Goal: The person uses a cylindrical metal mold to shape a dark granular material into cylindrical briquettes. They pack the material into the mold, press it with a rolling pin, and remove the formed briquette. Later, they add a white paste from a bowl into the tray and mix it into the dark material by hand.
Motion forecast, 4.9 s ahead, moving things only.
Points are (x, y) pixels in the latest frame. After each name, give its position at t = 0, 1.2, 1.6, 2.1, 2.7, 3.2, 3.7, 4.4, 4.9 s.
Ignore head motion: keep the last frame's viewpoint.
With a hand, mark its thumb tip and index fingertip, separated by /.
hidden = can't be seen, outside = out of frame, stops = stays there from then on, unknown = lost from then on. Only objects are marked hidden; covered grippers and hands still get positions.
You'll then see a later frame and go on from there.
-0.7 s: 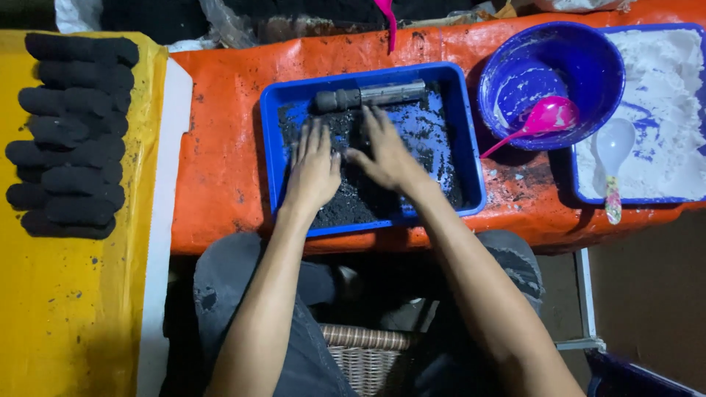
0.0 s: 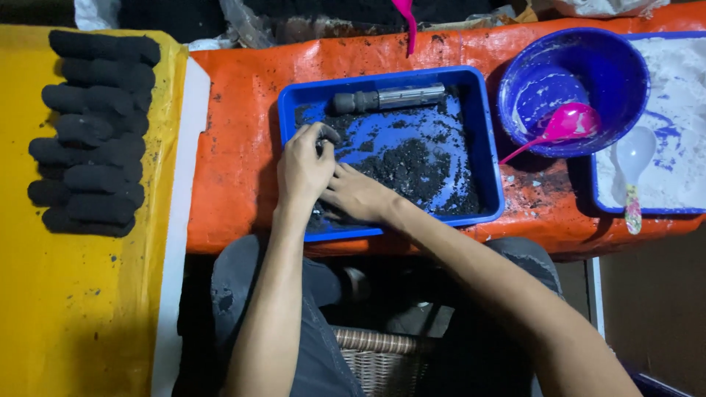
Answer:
dark granular mixture: (381, 174) (375, 177) (378, 177) (376, 182) (397, 178) (404, 175) (406, 175) (396, 173) (381, 176)
left hand: (326, 145)/(338, 141) (354, 145)/(349, 134) (351, 147)/(348, 134) (353, 139)/(342, 115) (415, 200)/(406, 140) (394, 170)/(396, 164) (404, 162)/(391, 145) (385, 183)/(376, 154) (357, 205)/(352, 167)
right hand: (325, 215)/(319, 195) (370, 225)/(367, 144) (356, 162)/(359, 154) (354, 154)/(358, 152) (433, 162)/(435, 151) (449, 144)/(449, 137) (444, 143)/(444, 138) (430, 175)/(438, 143) (395, 180)/(391, 155)

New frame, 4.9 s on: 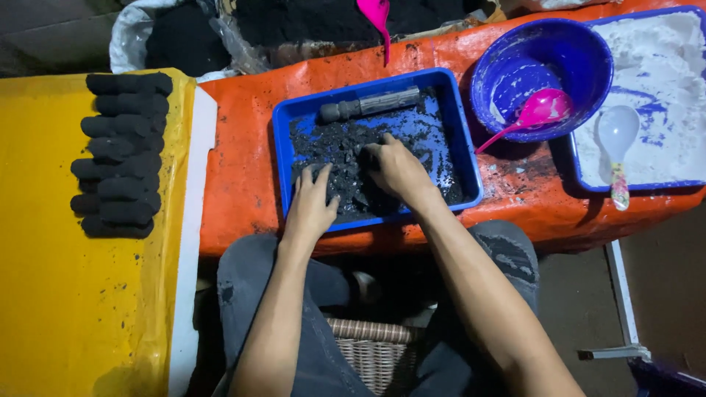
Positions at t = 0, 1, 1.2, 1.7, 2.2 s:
left hand: (337, 197)/(330, 165) (347, 170)/(343, 168) (342, 163)/(336, 159) (333, 164)/(328, 152) (369, 188)/(324, 138)
right hand: (373, 174)/(368, 153) (356, 159)/(362, 165) (368, 157)/(371, 141) (355, 195)/(362, 198) (386, 152)/(394, 139)

